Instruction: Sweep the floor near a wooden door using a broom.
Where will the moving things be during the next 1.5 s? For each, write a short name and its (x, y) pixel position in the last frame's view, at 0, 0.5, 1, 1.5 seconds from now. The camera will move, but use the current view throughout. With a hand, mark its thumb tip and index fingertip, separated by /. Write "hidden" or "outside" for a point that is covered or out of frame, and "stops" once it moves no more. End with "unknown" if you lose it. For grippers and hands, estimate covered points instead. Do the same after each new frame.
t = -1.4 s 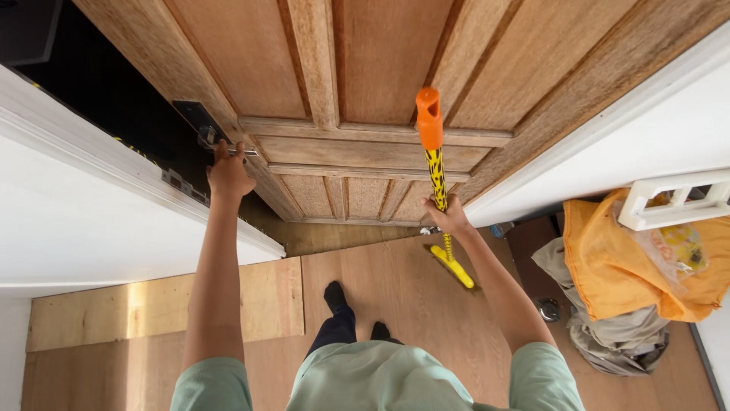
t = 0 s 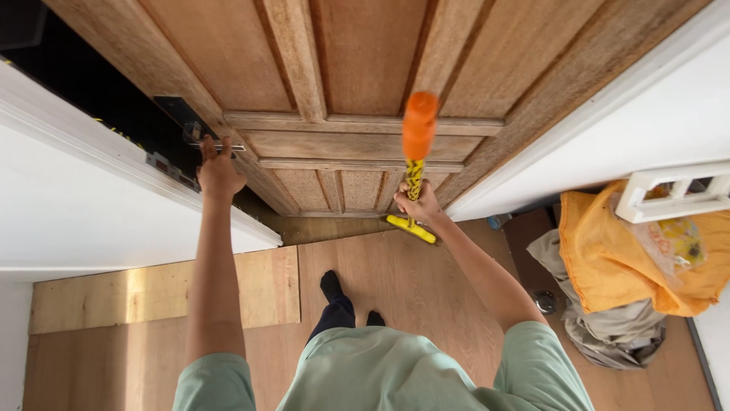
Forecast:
yellow broom with orange handle tip: (414, 186) (313, 198) (365, 205) (368, 189)
right hand: (396, 193)/(409, 198) (283, 204)/(297, 209) (348, 215)/(358, 217) (347, 190)/(359, 203)

